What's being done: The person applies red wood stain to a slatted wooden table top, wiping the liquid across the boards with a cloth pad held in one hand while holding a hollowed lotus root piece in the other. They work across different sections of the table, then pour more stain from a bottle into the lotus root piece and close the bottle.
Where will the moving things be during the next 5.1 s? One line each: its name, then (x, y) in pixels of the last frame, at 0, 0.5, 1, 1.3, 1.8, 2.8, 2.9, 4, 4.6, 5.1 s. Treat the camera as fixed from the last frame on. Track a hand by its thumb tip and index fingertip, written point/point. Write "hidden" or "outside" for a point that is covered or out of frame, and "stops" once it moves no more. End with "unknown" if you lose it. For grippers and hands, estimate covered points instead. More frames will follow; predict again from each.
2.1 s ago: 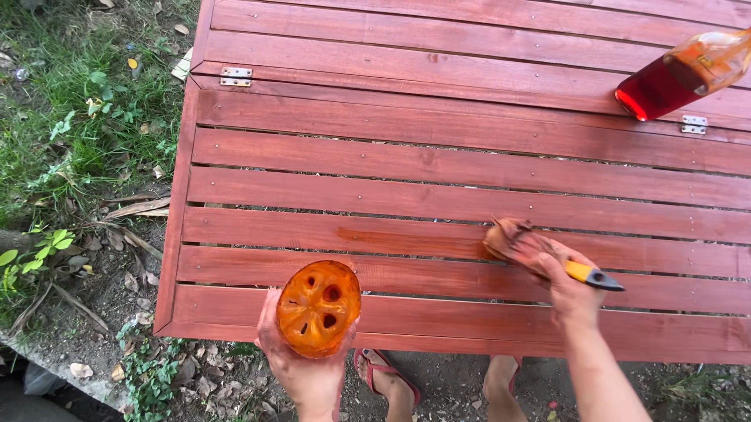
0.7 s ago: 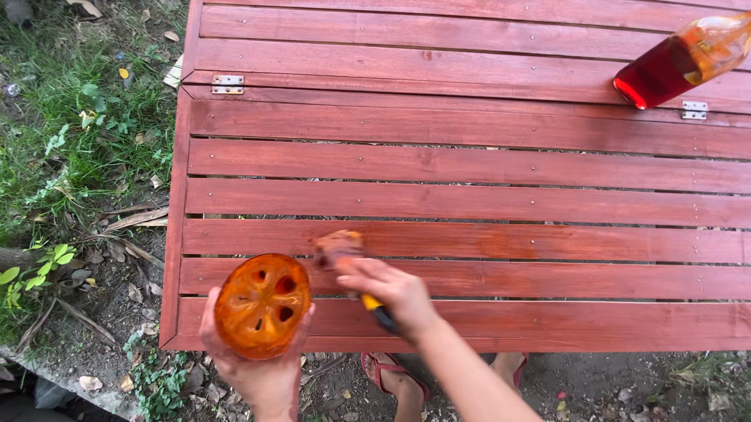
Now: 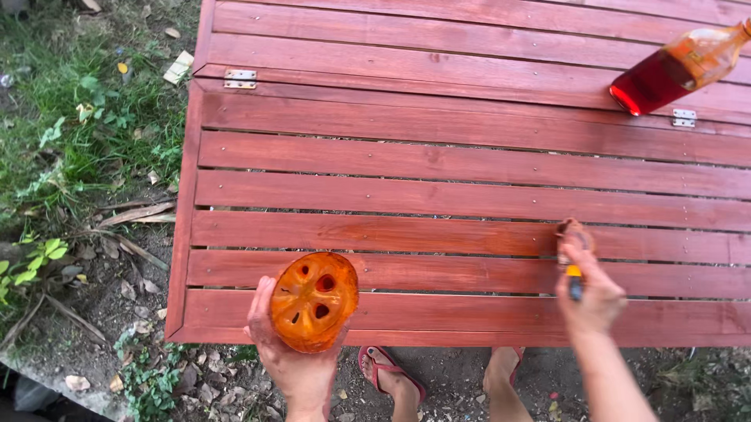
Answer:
orange-stained cup resembling a lotus root: (313, 301) (188, 360) (202, 370) (211, 374) (217, 339) (213, 316) (218, 314) (217, 298) (314, 217) (327, 218)
cloth-wrapped brush with yellow and black handle: (575, 256) (247, 265) (466, 244) (370, 232) (298, 239) (390, 218) (324, 218) (323, 236) (496, 217) (362, 250)
left hand: (349, 316)/(270, 284) (244, 352)/(136, 363) (253, 364)/(149, 376) (261, 367)/(149, 382) (263, 330)/(158, 350) (258, 301)/(158, 336) (260, 299)/(163, 333) (263, 282)/(161, 312) (332, 227)/(263, 201) (318, 218)/(297, 193)
right hand: (567, 269)/(569, 245) (261, 280)/(237, 266) (460, 257)/(454, 231) (367, 242)/(365, 220) (294, 248)/(284, 235) (374, 222)/(375, 208) (315, 221)/(313, 210) (316, 230)/(311, 225) (486, 226)/(497, 206) (358, 253)/(339, 223)

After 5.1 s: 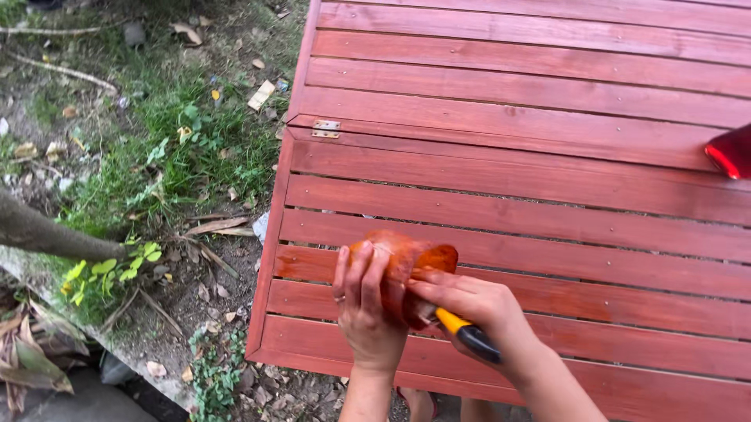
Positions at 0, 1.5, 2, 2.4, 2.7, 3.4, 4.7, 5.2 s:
orange-stained cup resembling a lotus root: (405, 277) (310, 302) (328, 299) (303, 308) (302, 314) (261, 325) (273, 327) (275, 321)
cloth-wrapped brush with yellow and black handle: (437, 313) (402, 254) (605, 293) (442, 267) (390, 270) (316, 254) (319, 250) (400, 264)
left hand: (395, 274)/(380, 252) (338, 318)/(273, 294) (355, 312)/(294, 290) (337, 316)/(265, 302) (337, 322)/(264, 308) (299, 328)/(221, 325) (310, 328)/(230, 325) (311, 322)/(231, 320)
right hand: (432, 313)/(417, 286) (393, 246)/(400, 235) (594, 284)/(609, 275) (440, 274)/(428, 257) (402, 283)/(379, 265) (321, 262)/(305, 256) (322, 268)/(308, 252) (402, 282)/(386, 267)

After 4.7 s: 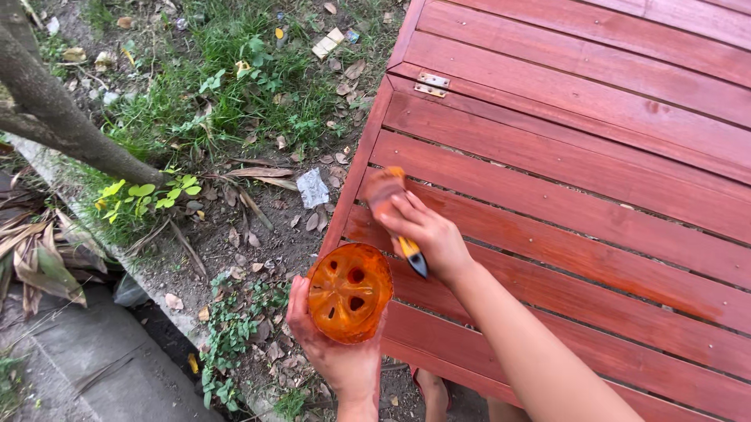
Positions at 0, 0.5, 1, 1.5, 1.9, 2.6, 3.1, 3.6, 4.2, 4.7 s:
orange-stained cup resembling a lotus root: (349, 293) (351, 286) (391, 269) (467, 268) (505, 283) (682, 318) (670, 309) (720, 327) outside outside
cloth-wrapped brush with yellow and black handle: (397, 219) (482, 253) (443, 228) (709, 355) (616, 297) outside (655, 310) outside outside outside
left hand: (384, 302)/(305, 281) (387, 296)/(307, 276) (421, 283)/(349, 255) (493, 289)/(435, 246) (528, 307)/(477, 252) (692, 346)/(670, 284) (693, 328)/(652, 281) (736, 354)/(704, 298) outside outside
right hand: (395, 239)/(385, 219) (477, 272)/(466, 252) (454, 255)/(437, 235) (695, 368)/(707, 342) (594, 302)/(613, 280) outside (640, 318)/(654, 303) outside outside outside

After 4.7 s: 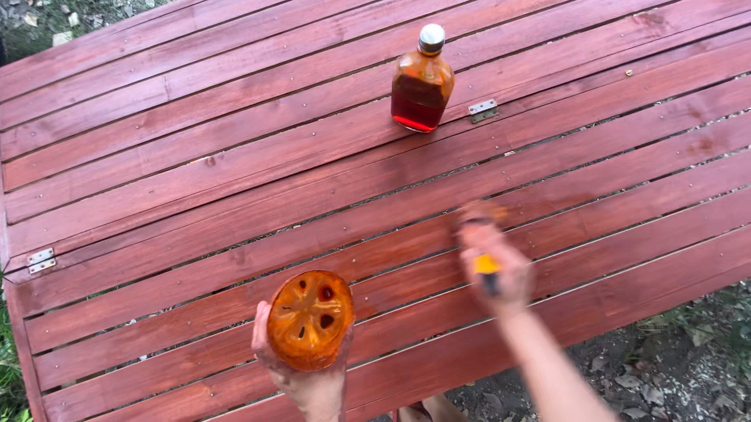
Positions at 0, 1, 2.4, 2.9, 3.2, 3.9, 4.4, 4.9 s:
orange-stained cup resembling a lotus root: (310, 319) (410, 302) (543, 224) (540, 228) (548, 237) (749, 289) outside outside
cloth-wrapped brush with yellow and black handle: (483, 247) (548, 227) (730, 159) (537, 258) (617, 239) outside outside hidden
left hand: (350, 322)/(265, 312) (434, 314)/(370, 283) (552, 243)/(512, 196) (551, 245)/(507, 201) (567, 265)/(512, 211) (731, 338)/(703, 226) outside unknown
right hand: (471, 250)/(474, 235) (543, 239)/(542, 219) (705, 161)/(709, 147) (525, 250)/(520, 231) (617, 233)/(601, 216) outside unknown

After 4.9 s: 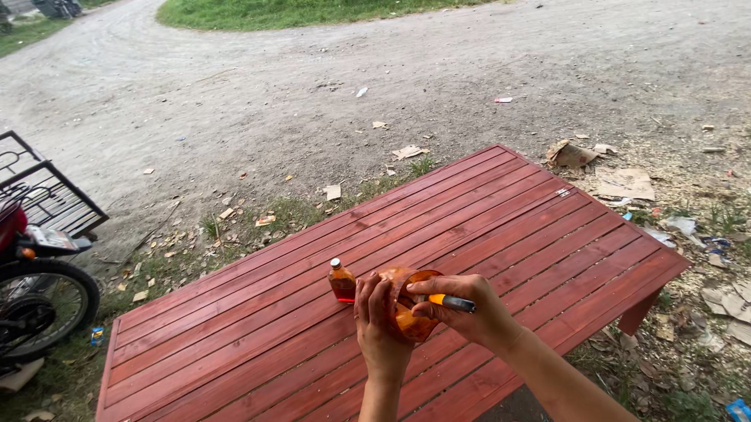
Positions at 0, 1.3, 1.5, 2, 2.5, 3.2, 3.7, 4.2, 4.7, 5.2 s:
orange-stained cup resembling a lotus root: (407, 304) (410, 292) (417, 290) (444, 253) (464, 234) (466, 240) (453, 282) (480, 300) (470, 303) (462, 316)
cloth-wrapped brush with yellow and black handle: (432, 300) (471, 281) (484, 277) (503, 249) (508, 225) (512, 223) (545, 256) (542, 290) (518, 294) (559, 272)
left hand: (416, 308)/(384, 281) (422, 313)/(385, 272) (426, 310)/(391, 270) (462, 264)/(420, 236) (479, 246)/(440, 219) (479, 252)/(444, 225) (468, 296)/(432, 271) (494, 313)/(458, 288) (483, 315)/(448, 291) (476, 328)/(439, 304)
right hand: (418, 315)/(412, 290) (488, 266)/(470, 264) (507, 261)/(483, 265) (528, 233)/(505, 240) (532, 200)/(503, 216) (508, 219)/(498, 211) (540, 261)/(537, 243) (550, 294)/(533, 280) (519, 294)/(509, 291) (558, 279)/(545, 268)

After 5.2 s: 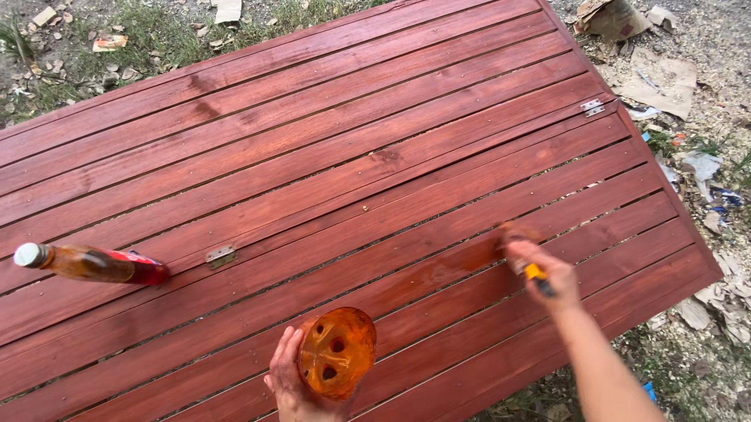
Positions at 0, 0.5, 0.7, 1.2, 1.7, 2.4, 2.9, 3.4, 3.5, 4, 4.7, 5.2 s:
orange-stained cup resembling a lotus root: (336, 352) (255, 384) (273, 381) (352, 343) (435, 291) (489, 256) (507, 242) (495, 253) (496, 249) (550, 231) (560, 221) (451, 259)
cloth-wrapped brush with yellow and black handle: (527, 258) (327, 359) (324, 390) (551, 250) (457, 317) (592, 225) (621, 241) (524, 270) (513, 297) (674, 199) (651, 205) (579, 204)
left hand: (357, 370)/(295, 333) (293, 390)/(207, 375) (305, 393)/(225, 369) (378, 361)/(314, 325) (452, 313)/(402, 267) (505, 282)/(462, 229) (517, 266)/(481, 212) (508, 274)/(467, 222) (508, 271)/(467, 218) (560, 249)/(521, 205) (568, 237)/(533, 192) (443, 265)/(420, 236)
right hand: (522, 268)/(509, 246) (328, 365)/(315, 356) (314, 372)/(307, 362) (551, 261)/(540, 239) (448, 310)/(436, 304) (596, 223)/(583, 217) (621, 242)/(606, 231) (522, 274)/(512, 263) (512, 291)/(500, 283) (674, 213)/(661, 192) (649, 198)/(631, 195) (582, 202)/(568, 200)

